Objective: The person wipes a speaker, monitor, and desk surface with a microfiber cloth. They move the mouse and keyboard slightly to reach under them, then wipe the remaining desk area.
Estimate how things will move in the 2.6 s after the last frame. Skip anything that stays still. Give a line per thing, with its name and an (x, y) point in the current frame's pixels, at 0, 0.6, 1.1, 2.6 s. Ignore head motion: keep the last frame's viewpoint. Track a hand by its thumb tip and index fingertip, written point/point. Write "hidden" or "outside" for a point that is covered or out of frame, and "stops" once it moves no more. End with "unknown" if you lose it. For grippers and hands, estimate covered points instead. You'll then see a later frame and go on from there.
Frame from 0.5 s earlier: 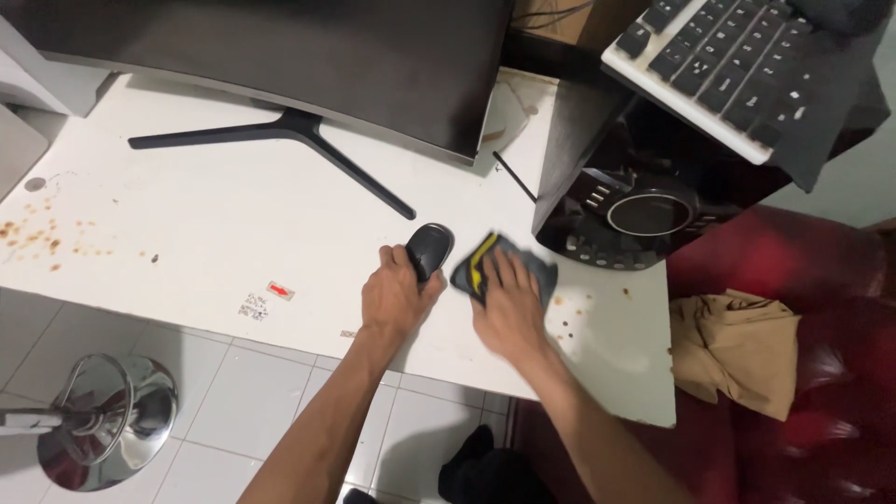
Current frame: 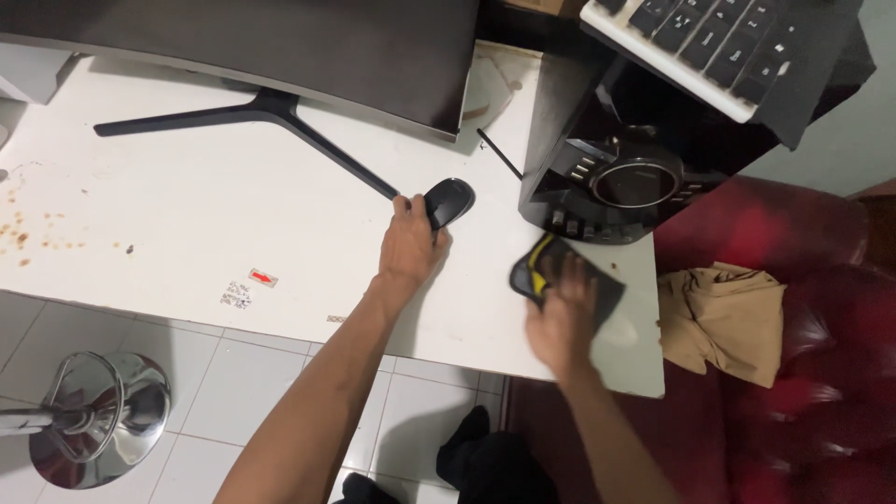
dark gray and yellow microfiber cloth: (564, 281) (633, 307) (384, 363) (259, 297)
left hand: (441, 232)/(419, 205) (379, 281)/(371, 288) (331, 279)/(338, 271) (178, 317)/(160, 284)
right hand: (532, 299)/(548, 258) (628, 320)/(632, 308) (385, 403)/(395, 386) (240, 348)/(228, 293)

